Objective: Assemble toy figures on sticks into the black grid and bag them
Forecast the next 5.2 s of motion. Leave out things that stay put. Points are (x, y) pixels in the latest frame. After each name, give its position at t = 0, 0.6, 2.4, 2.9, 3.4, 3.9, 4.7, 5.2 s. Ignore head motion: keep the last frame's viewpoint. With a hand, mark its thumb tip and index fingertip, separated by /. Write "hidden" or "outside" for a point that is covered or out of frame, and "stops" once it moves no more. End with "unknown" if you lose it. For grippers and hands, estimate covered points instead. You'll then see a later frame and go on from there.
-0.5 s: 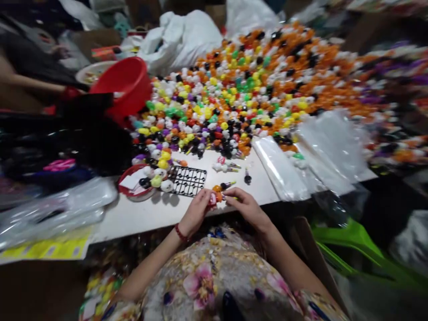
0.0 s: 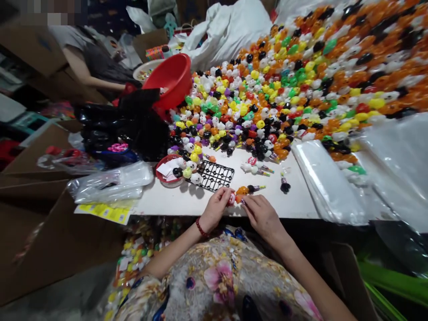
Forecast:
red figure on stick: (231, 198) (247, 171) (250, 175) stops
yellow figure on stick: hidden hidden hidden hidden (234, 186) (242, 191) (246, 193) (243, 199)
orange figure on stick: hidden hidden hidden hidden (253, 178) (253, 186) (256, 193) (249, 202)
left hand: (233, 189)/(234, 194) (224, 192)/(226, 187) unknown
right hand: (243, 204)/(237, 198) (261, 175)/(258, 173) (240, 124)/(243, 120) unknown

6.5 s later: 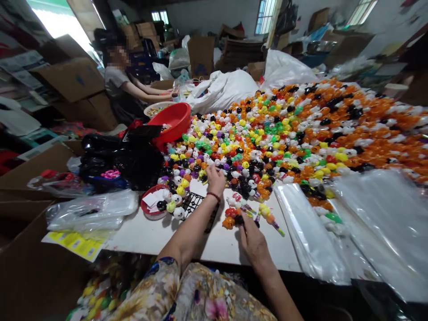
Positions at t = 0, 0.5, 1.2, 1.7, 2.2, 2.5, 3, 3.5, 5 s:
black figure on stick: (239, 220) (245, 241) (248, 230) (247, 238) (268, 220) (279, 221) stops
white figure on stick: hidden (208, 159) (242, 224) (245, 233) (264, 217) hidden hidden hidden hidden
white figure on stick: hidden hidden hidden hidden hidden hidden (252, 204) (253, 215) (264, 226)
left hand: (220, 170)/(218, 165) (217, 163)/(218, 159) (246, 210)/(243, 219) (250, 214)/(246, 228) (238, 202)/(238, 207) (223, 190)/(222, 188) (237, 169)/(235, 169) (228, 168)/(227, 163) (262, 218)/(256, 211)
right hand: (242, 226)/(238, 209) (247, 249)/(243, 235) (258, 238)/(253, 227) (253, 241)/(247, 236) (272, 225)/(272, 221) (255, 218)/(251, 208) (253, 210)/(249, 194) (254, 220)/(251, 206) (258, 231)/(265, 219)

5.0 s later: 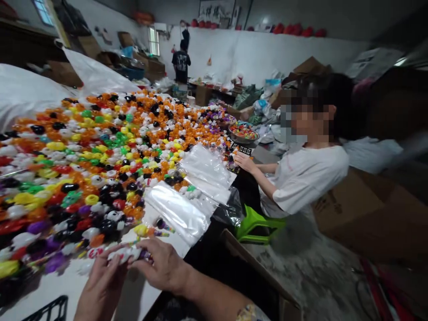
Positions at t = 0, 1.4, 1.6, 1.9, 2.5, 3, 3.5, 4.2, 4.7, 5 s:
white figure on stick: (134, 254) (131, 277) (134, 278) (133, 260) (125, 275) hidden hidden hidden hidden hidden
white figure on stick: (118, 256) (121, 279) (123, 284) (121, 264) (118, 274) hidden hidden hidden hidden hidden
purple figure on stick: hidden hidden hidden hidden hidden (42, 244) (104, 250) (111, 267) (115, 265) (120, 263)
yellow figure on stick: hidden hidden hidden hidden hidden hidden outside (74, 271) (91, 274) (98, 274)
left hand: (121, 253)/(121, 245) (130, 264)/(127, 271) (132, 265)/(128, 274) (117, 255)/(120, 263) (106, 261)/(113, 274) (58, 261)/(55, 260) (31, 257)/(42, 252) (71, 264)/(70, 266) (86, 271)/(93, 266) (93, 272)/(100, 265)
right hand: (130, 267)/(132, 246) (128, 296)/(137, 275) (121, 300)/(134, 283) (129, 270)/(127, 262) (127, 269)/(129, 272) (114, 266)/(105, 259) (95, 258)/(89, 248) (106, 280)/(100, 261) (117, 273)/(108, 259) (121, 268)/(116, 259)

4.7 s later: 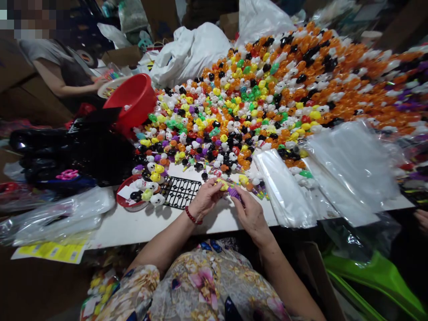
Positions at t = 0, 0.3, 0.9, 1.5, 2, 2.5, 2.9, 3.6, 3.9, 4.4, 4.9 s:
purple figure on stick: (233, 192) (235, 193) (242, 184) (248, 175) stops
yellow figure on stick: (224, 186) (226, 189) (237, 179) (241, 179) (241, 179) (241, 179) (241, 179) hidden hidden hidden hidden
black figure on stick: hidden (204, 175) (204, 175) (190, 168) (192, 176) (202, 181) (212, 189) hidden hidden hidden hidden
black figure on stick: hidden hidden hidden (204, 176) (205, 169) (210, 182) (214, 193) hidden hidden hidden hidden
green figure on stick: hidden hidden hidden hidden hidden hidden hidden hidden (222, 168) (223, 180) (221, 181)
yellow figure on stick: hidden hidden hidden hidden hidden hidden hidden hidden hidden (188, 158) (215, 177)
left hand: (225, 183)/(223, 182) (227, 186)/(225, 185) (223, 177)/(224, 178) (199, 166)/(192, 165) (188, 164)/(192, 173) (199, 171)/(200, 179) (209, 180)/(211, 189) (198, 173)/(200, 170) (201, 167)/(203, 162) (191, 158)/(189, 155) (210, 170)/(213, 173)
right hand: (233, 197)/(230, 185) (235, 196)/(232, 188) (243, 187)/(241, 182) (211, 180)/(202, 174) (204, 173)/(201, 166) (213, 184)/(206, 178) (214, 189)/(209, 190) (214, 179)/(213, 169) (220, 173)/(219, 164) (223, 184)/(221, 175) (225, 183)/(215, 172)

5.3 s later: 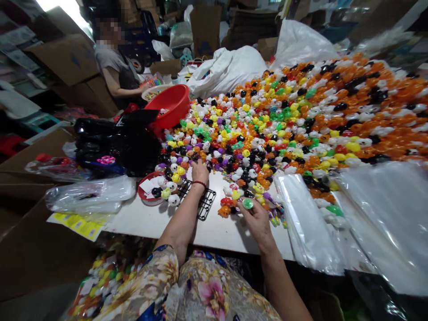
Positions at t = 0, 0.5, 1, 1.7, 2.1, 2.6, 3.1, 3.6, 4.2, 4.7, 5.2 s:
green figure on stick: (247, 203) (251, 208) (254, 213) (263, 215) (266, 214) (258, 214) (272, 198) (240, 197) (237, 202) hidden hidden
yellow figure on stick: hidden (225, 180) (236, 188) (241, 193) (243, 197) (243, 199) hidden hidden hidden hidden hidden
black figure on stick: hidden hidden hidden hidden hidden hidden (209, 167) (220, 183) (233, 196) hidden hidden
left hand: (205, 166)/(205, 162) (224, 172)/(223, 177) (238, 183)/(234, 187) (243, 189)/(238, 193) (245, 195)/(244, 192) (245, 198)/(244, 200) (209, 172)/(210, 165) (224, 169)/(223, 180) (232, 184)/(234, 196) (237, 193)/(238, 203) (213, 172)/(214, 166)
right hand: (238, 202)/(238, 200) (242, 204)/(240, 201) (244, 208)/(241, 206) (248, 210)/(246, 212) (251, 209)/(248, 211) (245, 209)/(244, 211) (267, 197)/(267, 188) (240, 203)/(235, 193) (239, 208)/(236, 200) (238, 211)/(232, 202) (266, 197)/(270, 185)

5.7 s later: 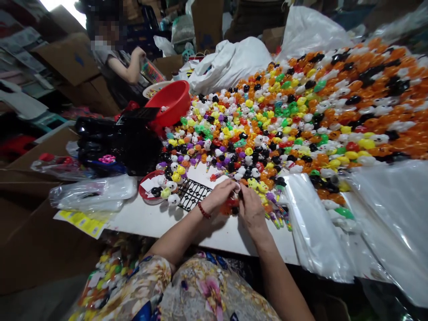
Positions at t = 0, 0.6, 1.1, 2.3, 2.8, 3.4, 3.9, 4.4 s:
black figure on stick: (239, 193) (246, 200) (243, 204) (245, 201) (243, 207) hidden hidden hidden
orange figure on stick: hidden hidden (208, 156) (238, 199) (239, 203) hidden hidden hidden
left hand: (231, 182)/(233, 186) (211, 161)/(209, 156) (211, 156)/(208, 154) (240, 187)/(237, 195) (241, 193)/(237, 202) (224, 184)/(223, 183) (224, 155)/(225, 157) (224, 155)/(220, 149)
right hand: (242, 198)/(238, 182) (242, 204)/(242, 190) (239, 209)/(238, 194) (246, 209)/(242, 201) (245, 208)/(238, 201) (242, 200)/(237, 185) (240, 197)/(236, 186) (216, 183)/(212, 183)

